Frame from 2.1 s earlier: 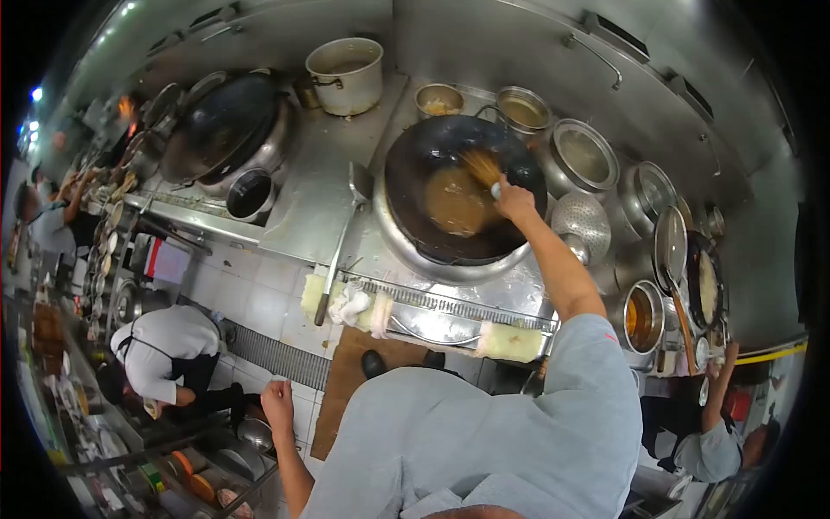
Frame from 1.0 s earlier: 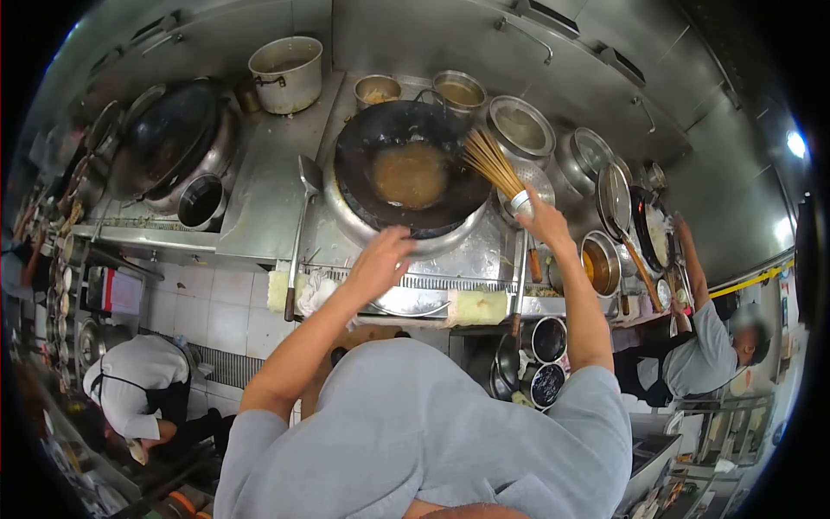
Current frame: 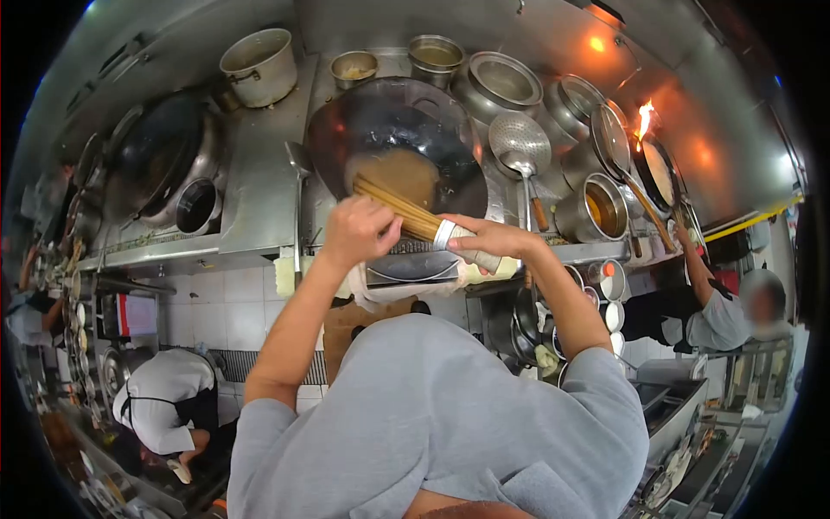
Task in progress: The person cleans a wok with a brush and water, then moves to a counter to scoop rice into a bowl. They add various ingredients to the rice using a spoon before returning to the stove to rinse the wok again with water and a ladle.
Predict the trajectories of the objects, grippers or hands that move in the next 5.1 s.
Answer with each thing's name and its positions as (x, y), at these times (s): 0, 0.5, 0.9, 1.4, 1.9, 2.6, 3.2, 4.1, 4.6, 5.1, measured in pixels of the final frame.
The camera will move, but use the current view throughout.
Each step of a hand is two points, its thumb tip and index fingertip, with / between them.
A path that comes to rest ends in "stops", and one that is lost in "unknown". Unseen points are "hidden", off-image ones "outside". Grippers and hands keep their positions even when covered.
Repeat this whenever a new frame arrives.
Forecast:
black two-handled wok: (397, 158) (417, 140) (403, 164) (402, 129) (392, 150) (387, 154) (392, 148) (400, 127) stops
bamboo wok brush: (421, 224) (488, 180) (473, 228) stops
long-handled steel ladle: (527, 205) (527, 205) (527, 205) (537, 161) (510, 140) (500, 134) (526, 110) (539, 173) (483, 189) (520, 114)
left hand: (397, 221)/(382, 225) (437, 165)/(427, 169) (412, 240)/(395, 249) (419, 194)/(407, 197) (398, 199)/(383, 204) (382, 214)/(369, 218) (384, 210)/(373, 213) (409, 194)/(401, 194) (414, 195)/(406, 196) (410, 199)/(412, 177)
right hand: (452, 245)/(443, 221) (501, 207)/(510, 184) (492, 243)/(496, 240) (528, 205)/(528, 205) (526, 187)/(533, 164) (518, 178)/(519, 164) (519, 125)/(519, 123) (557, 209)/(552, 204) (517, 227)/(502, 220) (511, 157)/(523, 144)

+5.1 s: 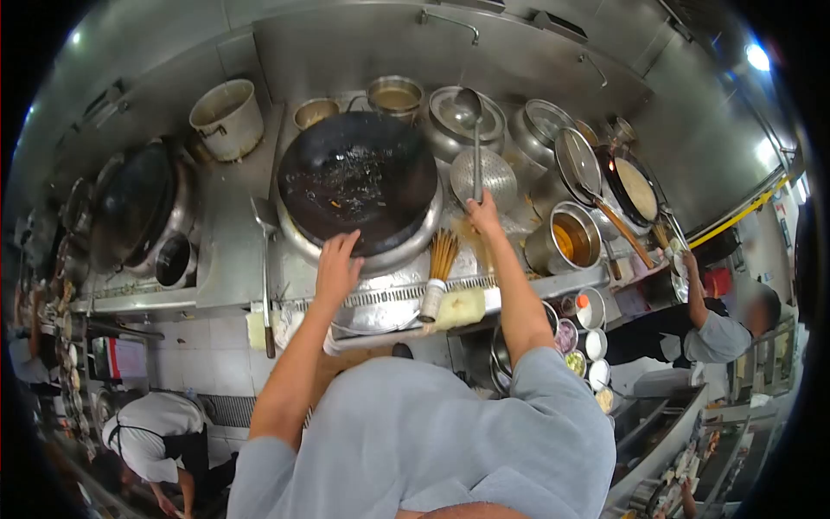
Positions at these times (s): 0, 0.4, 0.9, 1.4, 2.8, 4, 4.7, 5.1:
long-handled steel ladle: (476, 153) (486, 141) (519, 209) (532, 247) (500, 141) (524, 156) (499, 143) (522, 175)
perforated skimmer with wooden handle: (484, 182) (484, 182) (484, 182) (487, 189) (495, 218) (466, 166) (485, 181) (489, 181)
left hand: (359, 257)/(359, 236) (352, 312)/(352, 300) (492, 266)/(490, 272) (476, 236)/(475, 244) (470, 268)/(467, 270) (453, 219)/(443, 213) (449, 240)/(445, 239) (437, 238)/(432, 239)
right hand: (468, 200)/(481, 184) (494, 157)/(492, 157) (537, 232)/(529, 229) (539, 290)/(536, 280) (507, 161)/(509, 163) (522, 177)/(518, 172) (500, 163)/(497, 161) (532, 208)/(528, 203)

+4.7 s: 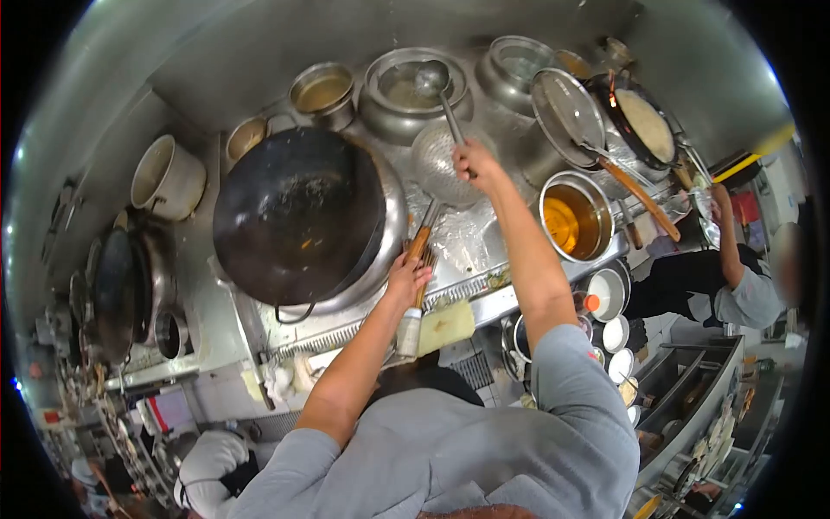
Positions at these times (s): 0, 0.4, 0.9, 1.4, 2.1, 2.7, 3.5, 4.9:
bamboo wok brush: (414, 306) (414, 306) (414, 306) (414, 306) (414, 306) (414, 306) (414, 306) (456, 297)
long-handled steel ladle: (450, 119) (469, 183) (429, 344) (430, 190) (417, 206) (284, 460) (332, 443) (406, 293)
left hand: (415, 257)/(413, 253) (398, 261)/(397, 257) (395, 257)/(403, 259) (404, 309)/(404, 307) (294, 401)/(280, 392) (340, 381)/(343, 373) (326, 419)/(323, 410) (296, 328)/(293, 321)
right hand: (456, 148)/(453, 143) (497, 227)/(491, 217) (499, 394)/(495, 358) (453, 246)/(470, 213) (473, 210)/(470, 215) (385, 465)/(371, 454) (401, 447)/(413, 421) (437, 333)/(463, 301)

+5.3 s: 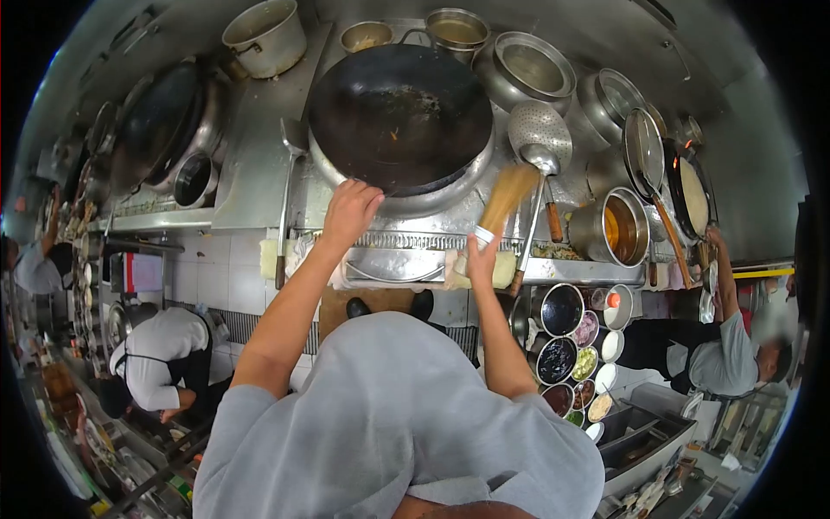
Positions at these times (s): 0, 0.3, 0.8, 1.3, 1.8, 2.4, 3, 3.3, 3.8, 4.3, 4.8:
bamboo wok brush: (494, 219) (495, 154) (379, 137) (469, 119) (454, 41) (389, 99) (369, 121) (361, 103) (412, 127) (401, 101) (409, 100)
left hand: (381, 199)/(379, 195) (385, 196)/(385, 191) (318, 260)/(316, 243) (278, 291)/(275, 280) (261, 303)/(261, 295) (256, 301)/(256, 293) (271, 317)/(271, 309) (273, 330)/(272, 322) (260, 332)/(258, 326) (332, 297)/(318, 284) (321, 310)/(317, 303)
right hand: (468, 237)/(494, 223) (486, 190)/(509, 151) (389, 156)/(395, 136) (509, 147)/(494, 110) (485, 80)/(489, 36) (393, 130)/(414, 110) (387, 141)/(401, 123) (369, 125)/(389, 115) (427, 142)/(434, 123) (413, 118)/(424, 98) (413, 122)/(432, 106)

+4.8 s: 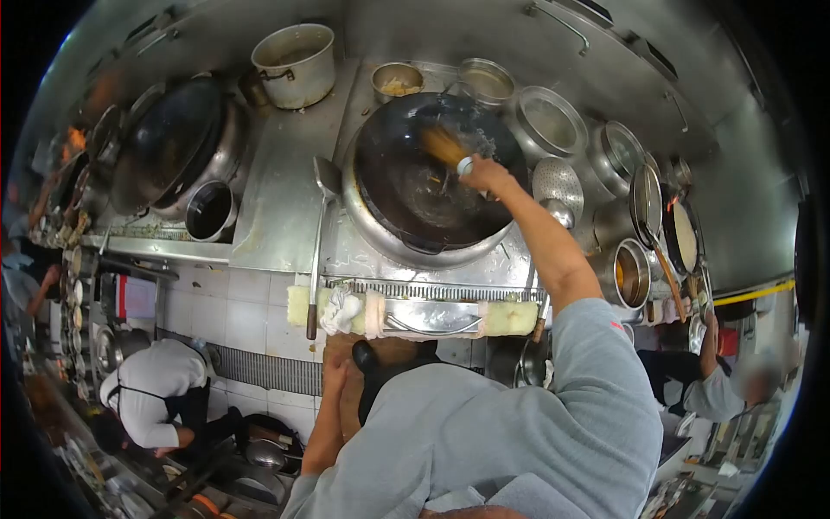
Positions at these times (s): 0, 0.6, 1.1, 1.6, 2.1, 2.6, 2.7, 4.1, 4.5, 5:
black two-handled wok: (440, 171) (440, 171) (440, 171) (440, 171) (440, 171) (413, 186) (412, 188) (435, 191) (427, 197) (448, 171)
bamboo wok brush: (454, 156) (477, 207) (418, 162) (497, 224) (548, 203) (560, 322) (554, 332) (442, 295) (508, 282) (507, 283)
long-handled steel ladle: (549, 274) (549, 274) (549, 274) (549, 274) (549, 274) (549, 274) (549, 274) (549, 274) (549, 274) (635, 274)
left hand: (347, 358)/(342, 350) (295, 387)/(286, 373) (287, 378)/(281, 364) (336, 320)/(336, 305) (405, 231)/(423, 232) (307, 197)/(320, 211) (300, 197)/(311, 214) (378, 133)/(371, 155) (336, 210)/(345, 223) (427, 240)/(434, 233)
right hand: (459, 179)/(475, 164) (498, 229)/(504, 208) (427, 185)/(442, 170) (514, 249)/(522, 238) (557, 244)/(569, 219) (546, 350)/(558, 340) (539, 360)/(551, 350) (459, 331)/(462, 301) (507, 296)/(510, 298) (554, 281)/(553, 279)

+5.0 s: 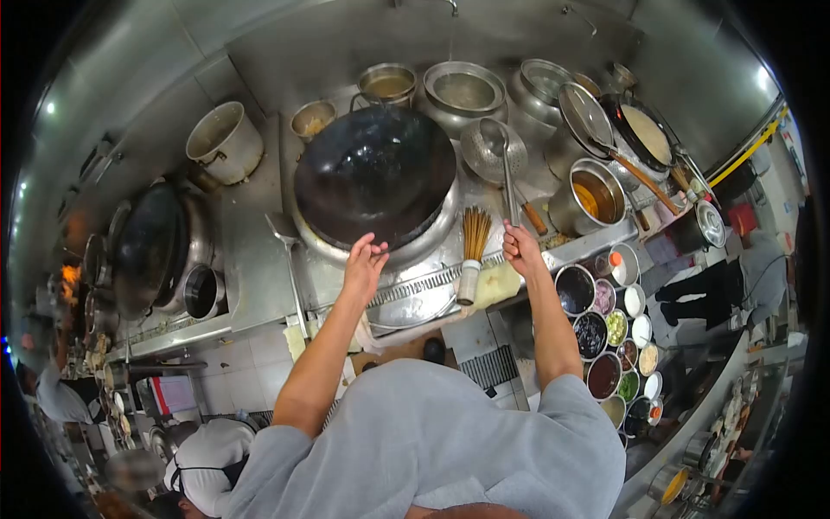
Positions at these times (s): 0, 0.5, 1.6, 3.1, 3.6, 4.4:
long-handled steel ladle: (507, 182) (479, 112) (494, 110) (458, 66) (488, 107) (502, 210)
left hand: (367, 244)/(371, 236) (375, 246)/(380, 238) (330, 329)/(325, 319) (369, 268)/(368, 260) (345, 322)/(343, 322) (403, 303)/(399, 290)
right hand: (507, 232)/(507, 230) (477, 115)/(478, 118) (489, 120)/(493, 122) (463, 61)/(465, 63) (486, 115)/(484, 117) (520, 223)/(504, 222)

